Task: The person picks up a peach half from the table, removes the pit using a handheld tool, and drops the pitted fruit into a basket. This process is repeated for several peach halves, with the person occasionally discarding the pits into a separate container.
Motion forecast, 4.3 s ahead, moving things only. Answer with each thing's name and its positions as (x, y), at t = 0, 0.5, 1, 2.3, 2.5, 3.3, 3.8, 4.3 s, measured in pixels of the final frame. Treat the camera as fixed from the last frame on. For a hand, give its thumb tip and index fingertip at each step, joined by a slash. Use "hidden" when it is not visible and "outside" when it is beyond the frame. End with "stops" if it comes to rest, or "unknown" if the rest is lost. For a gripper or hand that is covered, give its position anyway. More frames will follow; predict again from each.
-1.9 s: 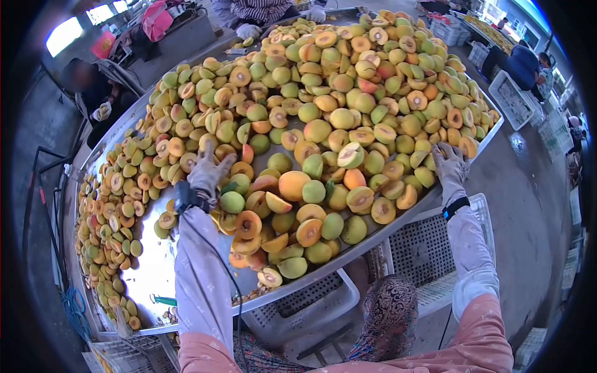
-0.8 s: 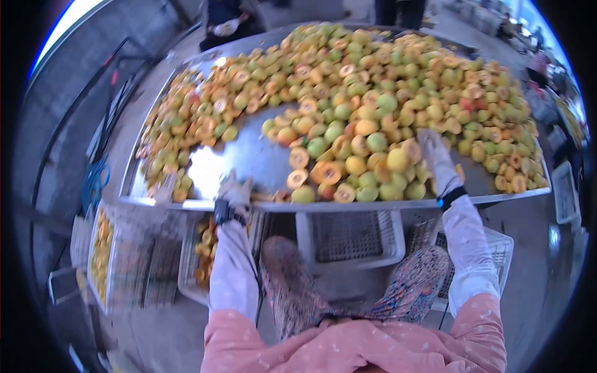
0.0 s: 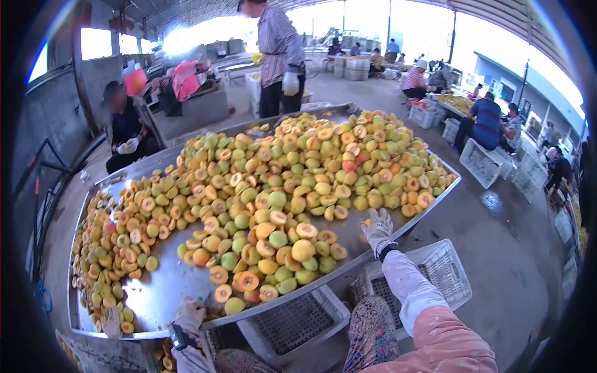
green-handled pitting tool: hidden (170, 298) (365, 301) (344, 315) (354, 317) (316, 362) (300, 363) (289, 364)
yellow-orange peach half: hidden hidden hidden (253, 269) (282, 286) (287, 350) (281, 356) (276, 359)
left hand: (202, 311)/(201, 309) (179, 310)/(178, 308) (339, 318)/(337, 293) (268, 265)/(256, 267) (283, 283)/(276, 278) (261, 343)/(284, 331) (253, 347)/(278, 337) (250, 352)/(274, 343)
right hand: (359, 224)/(370, 213) (317, 235)/(332, 219) (349, 302)/(339, 299) (350, 309)/(335, 319) (355, 302)/(335, 312) (319, 360)/(317, 357) (301, 367)/(304, 356) (287, 365)/(291, 359)

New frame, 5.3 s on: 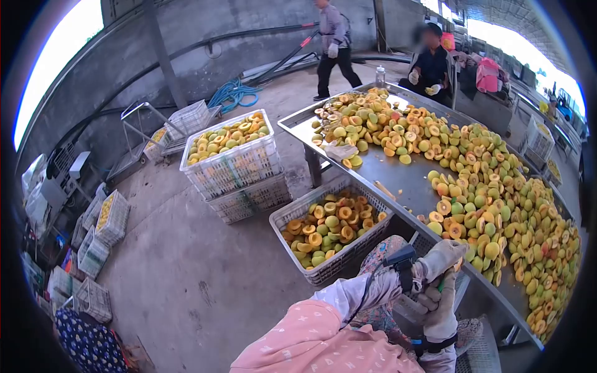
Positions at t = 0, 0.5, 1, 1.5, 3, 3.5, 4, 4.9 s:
green-handled pitting tool: (449, 284) (452, 291) (450, 288) (479, 282) (470, 295) (471, 264) (464, 262) (461, 269)
yellow-orange peach half: (456, 264) (461, 278) (458, 276) (445, 254) hidden hidden hidden hidden
yellow peach half: (436, 217) (436, 217) (436, 217) (436, 217) (439, 216) (461, 228) (467, 245) (472, 260)
left hand: (466, 247)/(462, 257) (474, 263)/(469, 278) (470, 259)/(467, 277) (446, 257)/(448, 247) (443, 219)/(436, 209) (460, 224)/(461, 219) (463, 224)/(471, 232) (479, 241)/(478, 257)
right hand: (456, 271)/(440, 284) (458, 287)/(447, 302) (456, 286)/(445, 298) (474, 282)/(472, 280) (481, 289)/(467, 288) (465, 263)/(461, 265) (464, 263)/(458, 264) (467, 267)/(450, 279)

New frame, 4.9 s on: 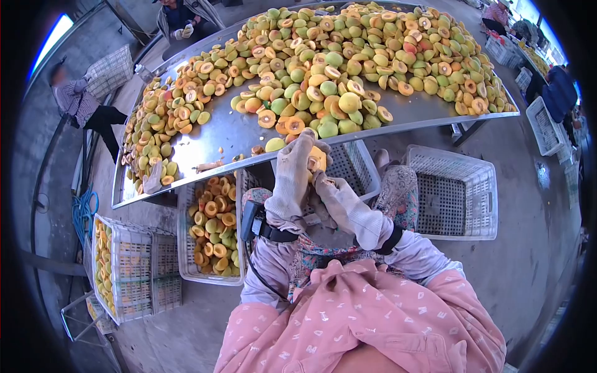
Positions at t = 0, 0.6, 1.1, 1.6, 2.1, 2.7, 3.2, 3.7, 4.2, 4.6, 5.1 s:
green-handled pitting tool: (314, 177) (311, 178) (324, 170) (302, 142) (333, 153) (314, 150) (323, 156) (322, 162) (322, 160) (318, 164) (320, 155)
yellow peach half: (315, 160) (297, 158) hidden hidden hidden hidden hidden hidden hidden hidden hidden
yellow-green peach half: (267, 118) (267, 118) (267, 118) (261, 128) (255, 137) stops
orange peach half: (295, 125) (295, 125) (295, 125) (295, 125) (298, 125) (302, 136) (313, 141) (316, 146) (312, 144) (312, 147) (307, 149)
left hand: (304, 134)/(322, 145) (273, 139)/(295, 141) (260, 120)/(244, 119) (266, 123)/(258, 122) (297, 126)/(285, 119) (286, 120)/(299, 119) (294, 122)/(312, 122) (303, 123)/(318, 122) (289, 126)/(312, 122) (295, 126)/(314, 125) (291, 124)/(303, 131)
right hand: (317, 171)/(314, 197) (319, 164)/(321, 193) (320, 157)/(317, 173) (304, 146)/(301, 159) (330, 158)/(327, 164) (313, 156)/(310, 159) (320, 157)/(319, 153) (316, 166)/(310, 172) (316, 163)/(309, 165) (312, 167)/(307, 176) (318, 157)/(320, 165)

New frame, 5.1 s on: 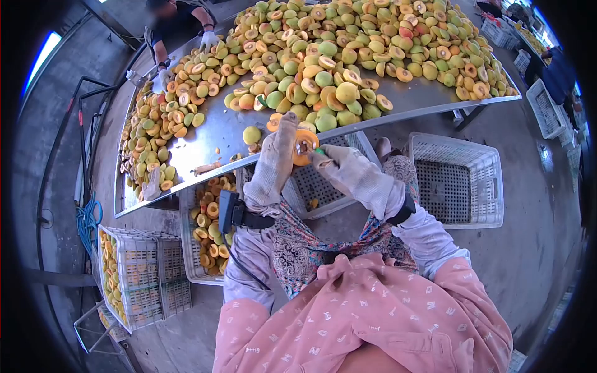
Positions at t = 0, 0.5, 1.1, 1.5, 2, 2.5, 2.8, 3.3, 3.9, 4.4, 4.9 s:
green-handled pitting tool: (318, 152) (317, 156) (320, 162) (321, 174) (324, 175) (323, 170) (323, 168) (316, 153) (312, 155) (316, 151) (317, 153)
yellow-green peach half: (251, 135) (251, 135) (251, 135) (251, 135) (251, 135) (251, 135) (255, 132) (266, 143) (300, 152) (304, 149) (300, 143)
orange peach half: (304, 146) (310, 141) (312, 149) (318, 149) (323, 149) hidden hidden hidden hidden hidden hidden
left hand: (285, 122)/(299, 127) (286, 120)/(307, 117) (302, 122)/(319, 117) (304, 127)/(320, 130) (308, 122)/(329, 131) (217, 167)/(214, 166) (262, 132)/(250, 130) (243, 138)/(266, 134) (281, 141)/(299, 139) (289, 142)/(298, 135) (291, 139)/(292, 130)
right hand: (316, 155)/(319, 162) (318, 161)/(316, 174) (322, 161)/(317, 171) (321, 165)/(322, 192) (325, 158)/(332, 188) (320, 161)/(324, 186) (321, 170)/(325, 180) (313, 158)/(315, 166) (311, 157)/(313, 180) (304, 157)/(314, 139) (308, 160)/(313, 160)

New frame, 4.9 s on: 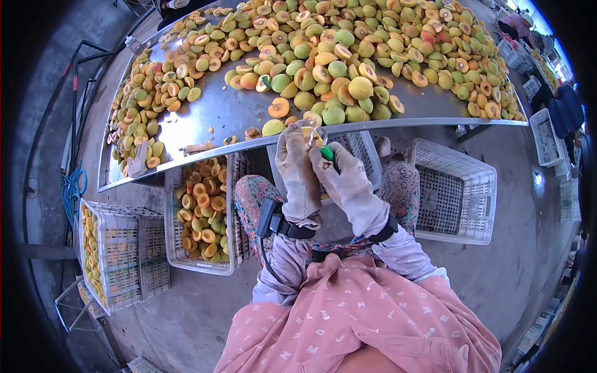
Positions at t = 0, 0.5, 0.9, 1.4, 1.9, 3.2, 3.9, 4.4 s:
green-handled pitting tool: (326, 151) (313, 158) (317, 167) (328, 178) (315, 169) (319, 163) (320, 175) (318, 172)
yellow-green peach half: (309, 137) (310, 141) (314, 137) (322, 143) (311, 146) hidden hidden hidden
orange peach half: (279, 107) (279, 107) (279, 107) (279, 107) (279, 107) (307, 147) (316, 152) (197, 185)
left hand: (301, 133)/(303, 122) (291, 130)/(306, 123) (296, 125)/(311, 124) (309, 126)/(324, 129) (293, 133)/(316, 136) (302, 135)/(305, 124) (298, 134)/(320, 134) (222, 143)/(202, 140)
right hand: (315, 158)/(320, 157) (313, 159)/(311, 169) (319, 151)/(313, 179) (328, 154)/(326, 187) (316, 157)/(321, 181) (318, 170)/(311, 174) (323, 164)/(325, 188) (319, 157)/(315, 179)

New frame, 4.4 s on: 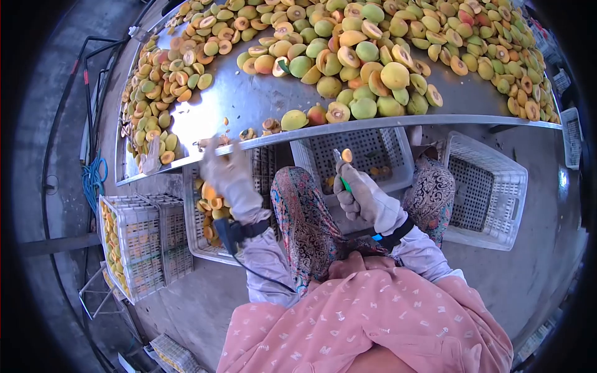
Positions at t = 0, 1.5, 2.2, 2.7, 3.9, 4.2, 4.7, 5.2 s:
green-handled pitting tool: (344, 179) (343, 178) (340, 200) (335, 189) (345, 176) (345, 185) (345, 213) (347, 191)
yellow-green peach half: (294, 119) (346, 159) (339, 162) hidden hidden hidden hidden hidden
pale yellow peach half: (338, 113) (338, 113) (338, 113) (338, 113) (336, 166) (347, 175) (348, 176) hidden
left hand: (234, 144)/(212, 142) (322, 133)/(346, 127) (312, 136)/(347, 140) (325, 144)/(299, 120) (308, 145)/(340, 134) (323, 150)/(350, 133) (325, 143)/(356, 155) (238, 149)/(225, 142)
right hand: (346, 162)/(341, 187) (345, 178)/(332, 194) (349, 177)/(341, 220) (342, 165)/(338, 200) (339, 182)/(336, 185) (345, 187)/(338, 202) (351, 188)/(348, 233) (355, 172)/(352, 207)

